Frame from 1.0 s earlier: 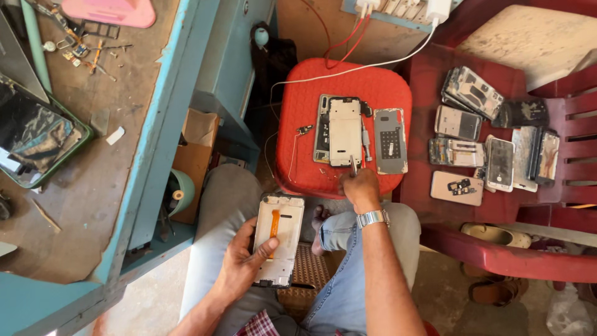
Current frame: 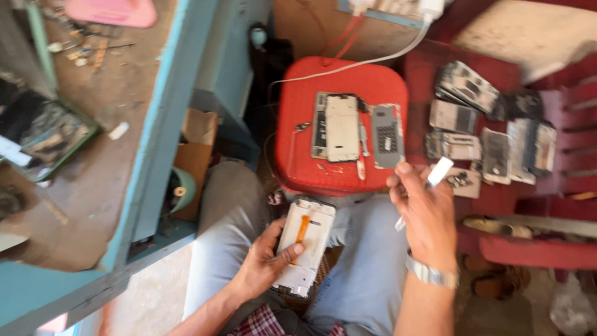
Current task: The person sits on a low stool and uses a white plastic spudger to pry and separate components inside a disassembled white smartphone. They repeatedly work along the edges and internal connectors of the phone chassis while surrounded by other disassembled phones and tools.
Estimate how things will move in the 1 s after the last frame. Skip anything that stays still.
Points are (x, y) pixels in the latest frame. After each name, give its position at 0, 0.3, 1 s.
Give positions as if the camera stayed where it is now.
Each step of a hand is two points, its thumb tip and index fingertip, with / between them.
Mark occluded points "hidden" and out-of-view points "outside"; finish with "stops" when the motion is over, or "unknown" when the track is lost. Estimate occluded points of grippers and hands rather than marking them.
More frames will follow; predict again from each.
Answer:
white phone chassis with orange flex cable: (304, 246) (345, 261) (351, 268)
white spudger pry tool: (425, 191) (451, 256) (406, 278)
left hand: (302, 247)/(300, 223) (343, 260)/(341, 228) (354, 269)/(357, 227)
right hand: (406, 173)/(403, 178) (456, 241)/(434, 241) (395, 264)/(392, 254)

